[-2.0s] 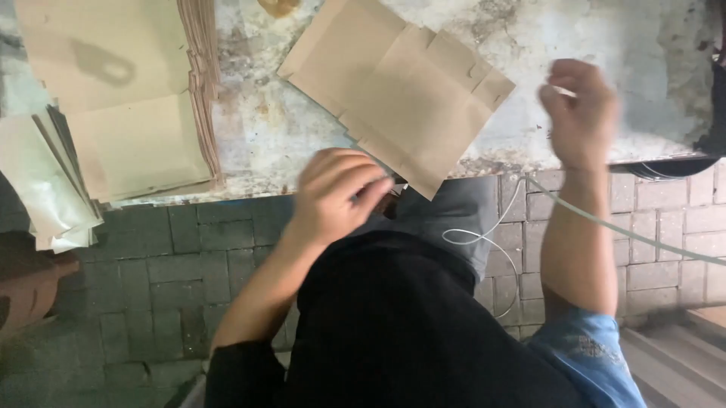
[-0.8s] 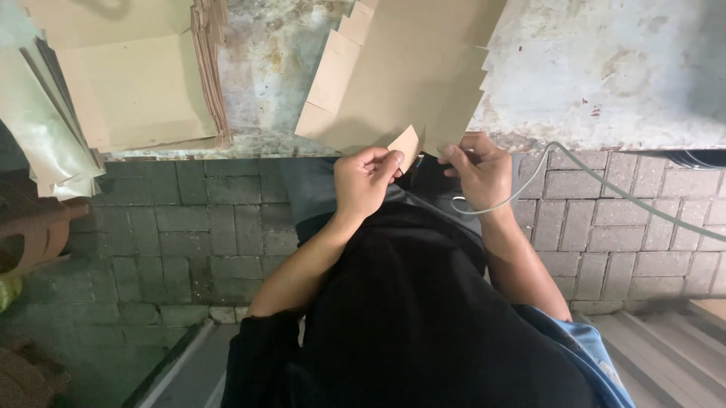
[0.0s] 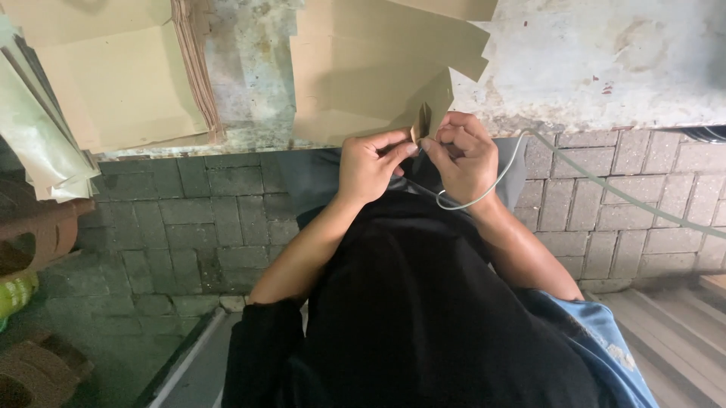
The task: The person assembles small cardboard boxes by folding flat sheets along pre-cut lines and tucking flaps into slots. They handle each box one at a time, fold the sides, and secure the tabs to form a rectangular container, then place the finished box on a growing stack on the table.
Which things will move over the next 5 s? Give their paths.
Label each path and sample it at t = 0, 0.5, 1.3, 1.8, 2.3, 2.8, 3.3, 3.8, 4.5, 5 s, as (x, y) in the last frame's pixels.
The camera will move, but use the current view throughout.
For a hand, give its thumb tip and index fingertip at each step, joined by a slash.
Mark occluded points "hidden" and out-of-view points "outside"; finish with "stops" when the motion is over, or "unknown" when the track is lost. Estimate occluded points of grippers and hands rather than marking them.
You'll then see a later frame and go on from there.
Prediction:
brown cardboard box blank: (386, 62) (364, 59) (395, 46) (403, 43) (436, 35) (458, 41) (436, 43) (419, 43) (389, 54) (349, 51)
left hand: (411, 144)/(412, 131) (413, 128)/(432, 119) (374, 119)/(378, 127) (380, 128)/(374, 122) (395, 132)/(384, 109) (403, 135)/(401, 124) (412, 133)/(391, 119) (418, 135)/(390, 124) (361, 135)/(336, 146) (426, 20)/(402, 52)
right hand: (427, 140)/(436, 142) (424, 130)/(435, 132) (399, 162)/(411, 139) (412, 158)/(416, 154) (427, 130)/(433, 129) (417, 136)/(418, 116) (410, 152)/(415, 111) (403, 151)/(408, 125) (444, 77)/(488, 30) (439, 99)/(419, 62)

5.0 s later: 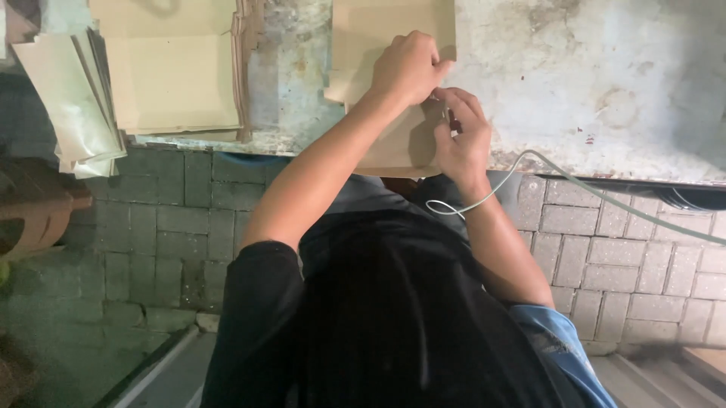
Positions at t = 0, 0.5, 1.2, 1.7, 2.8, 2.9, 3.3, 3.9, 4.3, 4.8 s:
brown cardboard box blank: (380, 74) (402, 68) (397, 69) (400, 77) (383, 76) (384, 76) (416, 74) (489, 61) (535, 80) (495, 113)
left hand: (444, 63)/(422, 83) (442, 90)/(442, 94) (444, 102)/(446, 101) (449, 108)/(450, 103) (430, 102)/(435, 102) (426, 102)/(430, 102) (418, 117)/(425, 112) (418, 116)/(415, 105) (432, 128)/(444, 122) (427, 96)/(425, 98)
right hand: (449, 126)/(435, 93) (461, 100)/(463, 101) (455, 97)/(458, 104) (462, 94)/(459, 100) (434, 112)/(436, 102) (437, 111)/(437, 99) (461, 97)/(467, 103) (430, 101)/(448, 93) (477, 93)/(479, 86) (445, 112)/(448, 107)

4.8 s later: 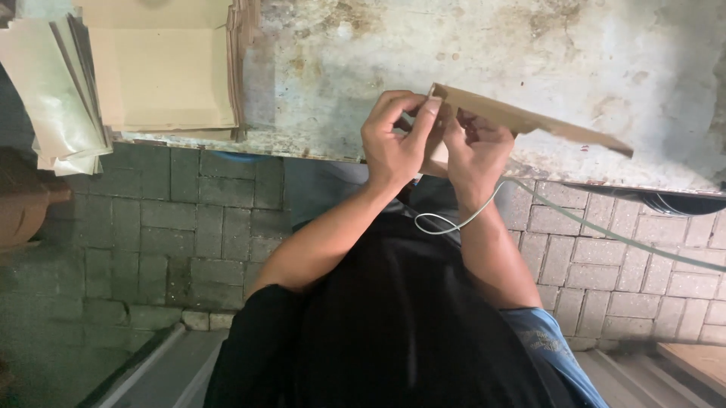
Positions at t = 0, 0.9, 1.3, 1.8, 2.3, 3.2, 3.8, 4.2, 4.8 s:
brown cardboard box blank: (499, 119) (511, 138) (512, 148) (498, 141) (461, 110) (442, 57) (437, 52) (407, 45) (399, 49)
left hand: (432, 100)/(429, 102) (446, 109)/(447, 112) (445, 121)/(453, 121) (453, 146)/(460, 115) (399, 107)/(399, 66) (399, 47)/(406, 20) (399, 31)/outside (495, 61)/(476, 65) (451, 80)/(450, 79)
right hand: (447, 116)/(450, 111) (455, 110)/(463, 107) (468, 116)/(483, 110) (469, 123)/(496, 111) (507, 97)/(550, 78) (499, 30)/(491, 10) (466, 73)/(481, 69) (456, 87)/(459, 74) (467, 85)/(470, 86)

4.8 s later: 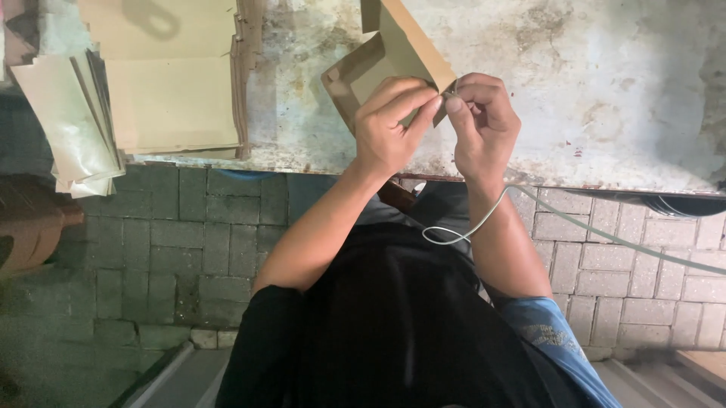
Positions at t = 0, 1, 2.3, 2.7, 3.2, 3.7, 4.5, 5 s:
brown cardboard box blank: (388, 70) (389, 79) (386, 77) (388, 74) (399, 74) (439, 82) (483, 84) (488, 88)
left hand: (438, 96)/(437, 95) (435, 106)/(432, 105) (435, 93)/(441, 94) (440, 97)/(434, 110) (446, 120)/(449, 84) (407, 82)/(404, 75) (441, 109)/(443, 106) (450, 116)/(453, 114)
right hand: (452, 100)/(457, 101) (443, 106)/(443, 106) (438, 111)/(441, 108) (438, 109)/(455, 104) (469, 92)/(473, 88) (469, 106)/(474, 112) (452, 111)/(461, 108) (457, 115)/(464, 107)

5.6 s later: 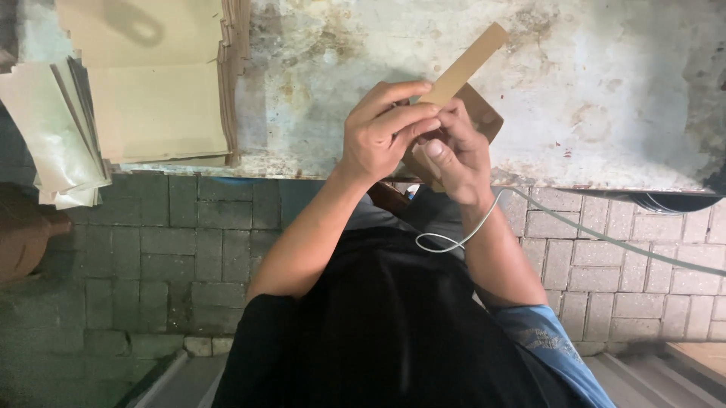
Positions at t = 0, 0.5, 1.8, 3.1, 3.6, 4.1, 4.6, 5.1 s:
brown cardboard box blank: (459, 96) (426, 97) (419, 105) (476, 91) hidden hidden hidden hidden
flat die-cut cardboard sheet: (153, 66) (153, 66) (153, 66) (153, 66) (153, 66) (153, 66) (135, 46) (143, 35)
left hand: (435, 117)/(436, 107) (403, 108)/(401, 84) (411, 158)/(424, 137) (430, 166)/(445, 136) (320, 379)/(436, 406) (270, 286)/(274, 221) (228, 66)/(211, 59) (171, 62)/(184, 77)
right hand: (432, 145)/(426, 109) (585, 403)/outside (450, 130)/(465, 116) (523, 92)/(537, 69) unknown

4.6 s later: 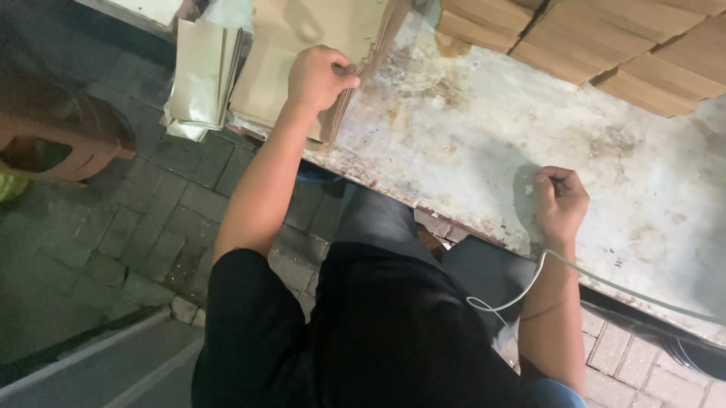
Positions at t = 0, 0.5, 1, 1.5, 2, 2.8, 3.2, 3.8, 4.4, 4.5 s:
flat die-cut cardboard sheet: (306, 40) (318, 34) (342, 41) (443, 126) (589, 218) (548, 172) (519, 156) (490, 158) (473, 157) (473, 155)
flat die-cut cardboard sheet: hidden hidden (374, 120) (340, 98) (360, 100) (357, 42) stops
left hand: (359, 79)/(348, 70) (322, 60)/(325, 75) (315, 90)/(319, 92) (441, 222)/(437, 215) (378, 151)/(389, 136) (449, 150)/(431, 115) (482, 254)/(485, 225) (473, 257)/(469, 246) (462, 212)/(461, 218) (468, 211)/(469, 218)
right hand: (543, 178)/(541, 175) (544, 180)/(539, 177) (529, 180)/(530, 177) (531, 185)/(496, 165) (629, 280)/(631, 279) (519, 272)/(545, 254) (578, 258)/(573, 258) (490, 226)/(490, 233) (479, 225)/(481, 228) (480, 223)/(481, 224)

